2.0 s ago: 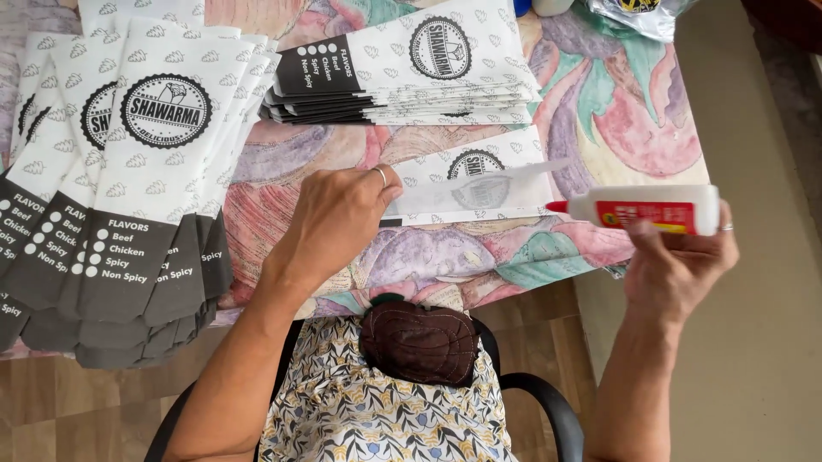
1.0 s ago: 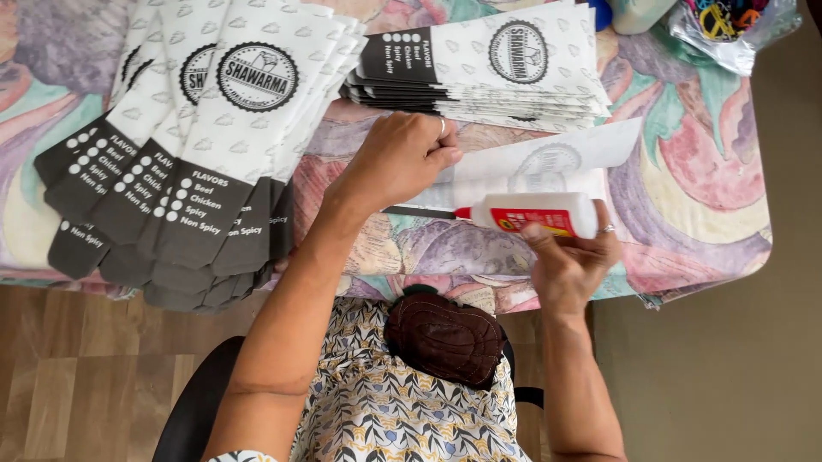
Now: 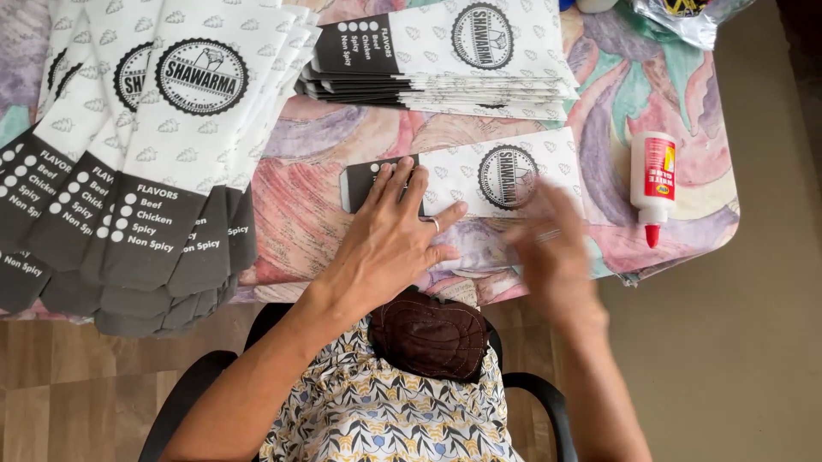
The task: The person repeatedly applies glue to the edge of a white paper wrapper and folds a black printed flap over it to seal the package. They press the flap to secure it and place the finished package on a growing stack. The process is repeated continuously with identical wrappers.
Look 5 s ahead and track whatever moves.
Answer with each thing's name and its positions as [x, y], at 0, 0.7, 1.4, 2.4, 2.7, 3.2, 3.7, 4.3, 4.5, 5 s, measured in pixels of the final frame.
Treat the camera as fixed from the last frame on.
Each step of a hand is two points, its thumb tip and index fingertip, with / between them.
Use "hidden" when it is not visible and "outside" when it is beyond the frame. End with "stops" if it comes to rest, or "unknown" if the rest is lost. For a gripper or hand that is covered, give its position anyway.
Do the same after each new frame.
white glue bottle with red tip: [654, 180] [654, 180] [654, 180] [626, 208] [668, 216] [558, 205] [517, 186] [641, 174] stops
black and white shawarma wrapper: [462, 180] [460, 179] [474, 170] [439, 46] stops
black and white shawarma wrapper: [184, 137] [184, 137] [184, 137] [489, 170] [489, 169] [488, 170] [482, 159] [470, 171] stops
left hand: [452, 255]/[461, 203] [464, 277]/[461, 199] [206, 159]/[175, 124] [427, 168]/[421, 167] [428, 170]/[422, 167] [422, 160]/[414, 163] [422, 171]/[421, 174] [395, 212]/[406, 195] [395, 213]/[404, 197] [405, 209]/[404, 203]
right hand: [520, 238]/[526, 206] [580, 167]/[590, 143] [523, 201]/[510, 193] [611, 217]/[639, 211] [655, 213]/[687, 231] [544, 214]/[587, 194] [502, 185]/[527, 180] [556, 216]/[550, 207] [545, 213]/[542, 204] [545, 208]/[543, 203]

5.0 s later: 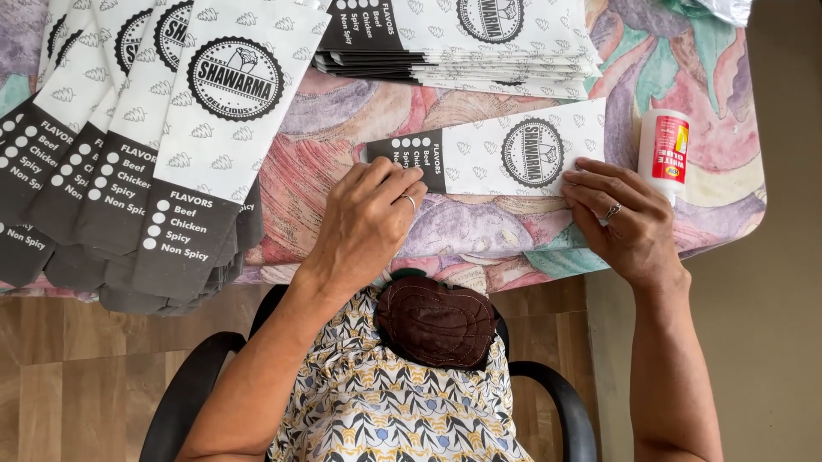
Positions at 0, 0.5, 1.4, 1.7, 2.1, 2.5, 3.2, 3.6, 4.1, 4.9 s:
white glue bottle with red tip: [664, 154] [664, 154] [664, 154] [664, 154] [664, 154] [664, 154] [664, 154] [676, 168] [751, 192] [625, 205]
black and white shawarma wrapper: [485, 155] [482, 153] [488, 160] [488, 160] [488, 160] [488, 160] [462, 50] [459, 29] stops
black and white shawarma wrapper: [217, 141] [217, 141] [217, 141] [217, 141] [217, 141] [217, 141] [211, 136] [468, 176] [491, 173] [488, 169]
left hand: [418, 193]/[418, 187] [440, 226]/[444, 193] [419, 191]/[387, 135] [410, 192]/[379, 137] [408, 198]/[379, 140] [426, 194]/[392, 133] [140, 143]/[103, 89] [432, 216]/[442, 192] [433, 178]/[431, 173] [432, 158]/[412, 166]
right hand: [566, 195]/[564, 190] [509, 195]/[521, 176] [512, 196]/[531, 108] [496, 228]/[524, 114] [520, 213]/[599, 117] [583, 239]/[633, 177] [534, 91]/[516, 92] [664, 179]/[674, 164] [737, 199]/[739, 199] [616, 213]/[648, 203]

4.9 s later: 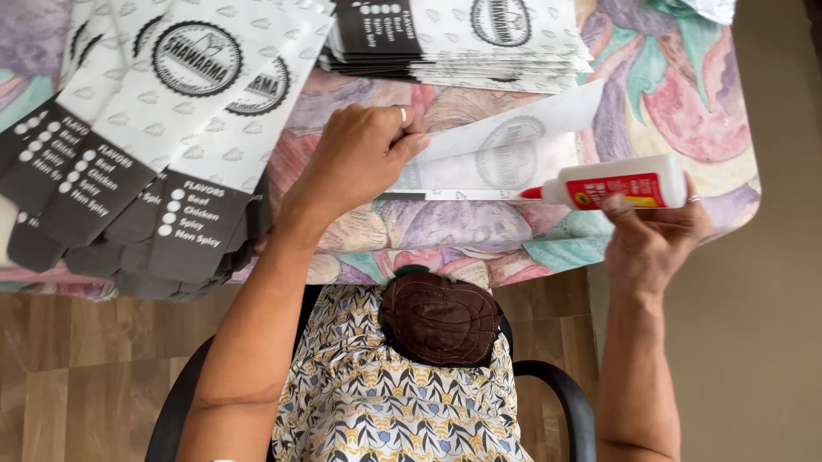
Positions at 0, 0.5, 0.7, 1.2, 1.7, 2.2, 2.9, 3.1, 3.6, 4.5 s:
white glue bottle with red tip: [613, 186] [431, 181] [497, 162] [631, 135] stops
black and white shawarma wrapper: [482, 157] [480, 135] [479, 130] [457, 158] [455, 158] [455, 158] [452, 160] [466, 54] stops
left hand: [428, 146]/[409, 154] [418, 134]/[404, 150] [416, 149]/[416, 154] [382, 195]/[383, 180] [368, 204]/[375, 189] [365, 190]/[391, 175] [366, 201]/[381, 197] [401, 183]/[429, 152] [387, 192]/[343, 140] [385, 195]/[337, 143]
right hand: [605, 197]/[636, 186] [430, 196]/[448, 169] [515, 174]/[554, 191] [612, 147]/[607, 145] [539, 190]/[534, 185] [537, 187]/[536, 188] [476, 194]/[472, 124] [475, 191]/[470, 115] [488, 201]/[501, 97] [526, 257]/[566, 172]

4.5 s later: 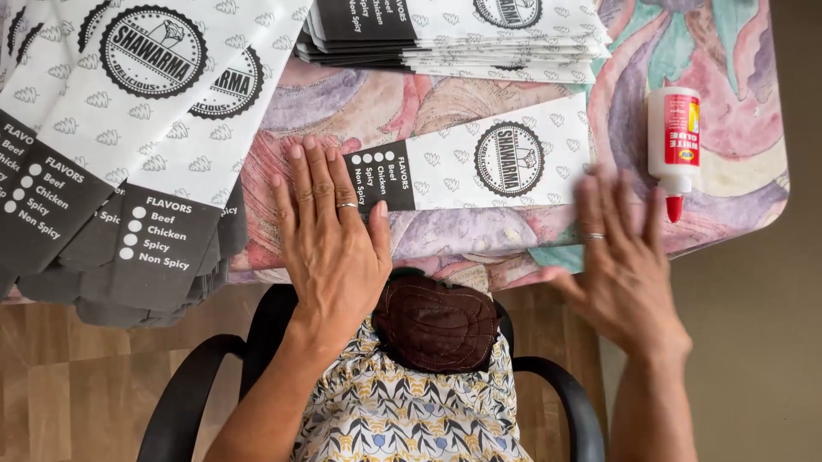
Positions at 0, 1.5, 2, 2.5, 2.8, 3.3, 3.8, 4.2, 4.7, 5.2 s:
white glue bottle with red tip: [676, 144] [691, 151] [670, 196] [683, 199] [710, 206] [466, 203] [708, 141] [689, 150] stops
black and white shawarma wrapper: [110, 110] [481, 167] [500, 169] [506, 170] [497, 171] [495, 155] [477, 174] [476, 169] stops
left hand: [385, 204]/[330, 147] [428, 216]/[427, 196] [425, 175]/[417, 173] [423, 169]/[414, 174] [422, 170]/[416, 168] [421, 161]/[409, 167] [426, 217]/[431, 195] [421, 209]/[420, 206] [426, 226]/[429, 200] [481, 227]/[468, 170]
right hand: [540, 270]/[586, 176] [680, 165]/[690, 150] [652, 212]/[691, 244] [667, 206]/[690, 224] [694, 207]/[721, 213] [455, 221]/[479, 199] [720, 128]/[756, 148] [483, 264]/[484, 203] [448, 213]/[434, 164] [547, 171]/[579, 100]

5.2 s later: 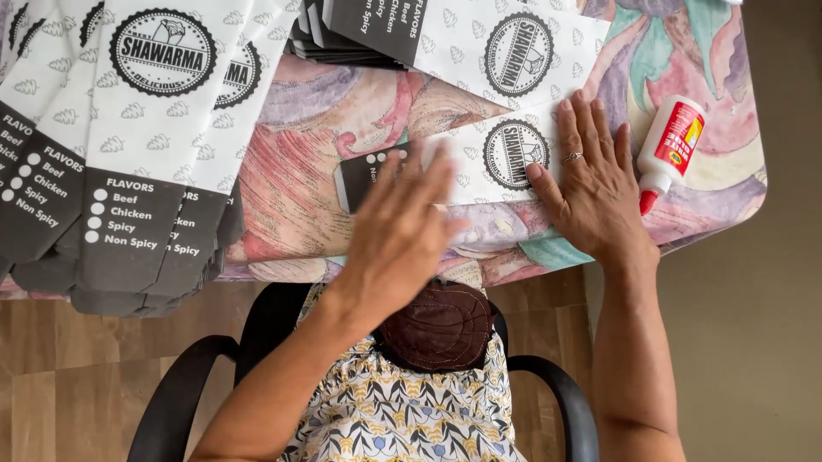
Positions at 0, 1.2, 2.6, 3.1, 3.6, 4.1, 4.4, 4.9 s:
white glue bottle with red tip: [669, 146] [669, 146] [740, 161] [653, 188] [597, 184] [439, 182] [602, 145] [671, 147]
black and white shawarma wrapper: [469, 163] [465, 41] [449, 27] stops
black and white shawarma wrapper: [149, 119] [164, 129] [479, 157] [485, 160] [486, 154] [479, 137] [476, 148] [460, 161]
left hand: [470, 221]/[456, 165] [93, 129]/[32, 86] [389, 158]/[404, 156] [410, 161]/[405, 143] [413, 141]/[401, 137] [408, 126]/[400, 132] [408, 154]/[406, 157] [414, 197]/[410, 195]
right hand: [533, 167]/[562, 99] [514, 93]/[504, 79] [714, 173]/[741, 169] [649, 201]/[692, 249] [594, 202]/[663, 174] [435, 202]/[479, 162] [610, 149]/[629, 139] [544, 187]/[550, 186]

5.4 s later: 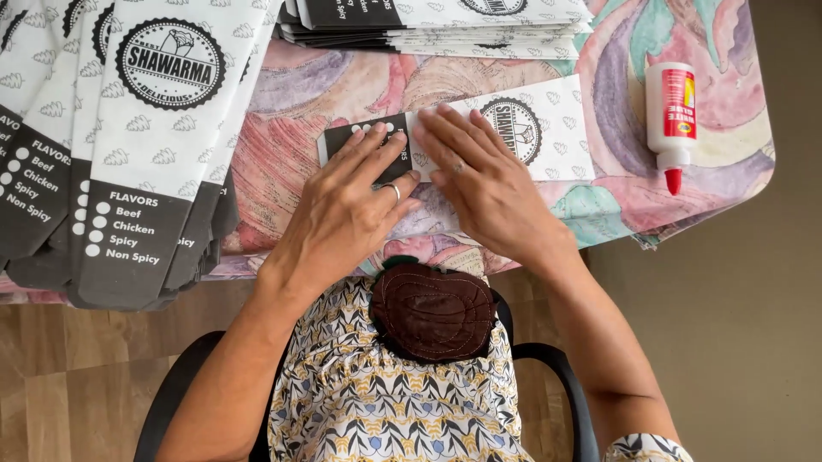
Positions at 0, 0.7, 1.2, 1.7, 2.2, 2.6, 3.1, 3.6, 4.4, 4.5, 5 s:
white glue bottle with red tip: [672, 119] [672, 119] [672, 119] [672, 119] [713, 120] [649, 148] [688, 160] [476, 158] [490, 213] [550, 210] [665, 138]
black and white shawarma wrapper: [154, 132] [154, 132] [287, 121] [453, 129] [453, 131] [471, 132] [475, 130] [472, 114] [444, 131] [445, 133] [441, 150]
left hand: [407, 207]/[410, 181] [467, 247]/[452, 167] [195, 146]/[186, 122] [312, 150]/[325, 149] [405, 179]/[402, 161] [400, 145]/[392, 136] [397, 139]/[387, 131] [398, 123]/[382, 129] [404, 205]/[408, 173] [404, 206]/[410, 174] [404, 237]/[409, 194]
right hand: [432, 174]/[415, 127] [566, 159]/[574, 100] [510, 43]/outside [476, 181]/[472, 142] [684, 132]/[706, 116] [638, 165]/[681, 166] [681, 165]/[713, 173] [478, 173]/[508, 141] [509, 209]/[493, 170] [567, 209]/[560, 165] [664, 120]/[704, 96]

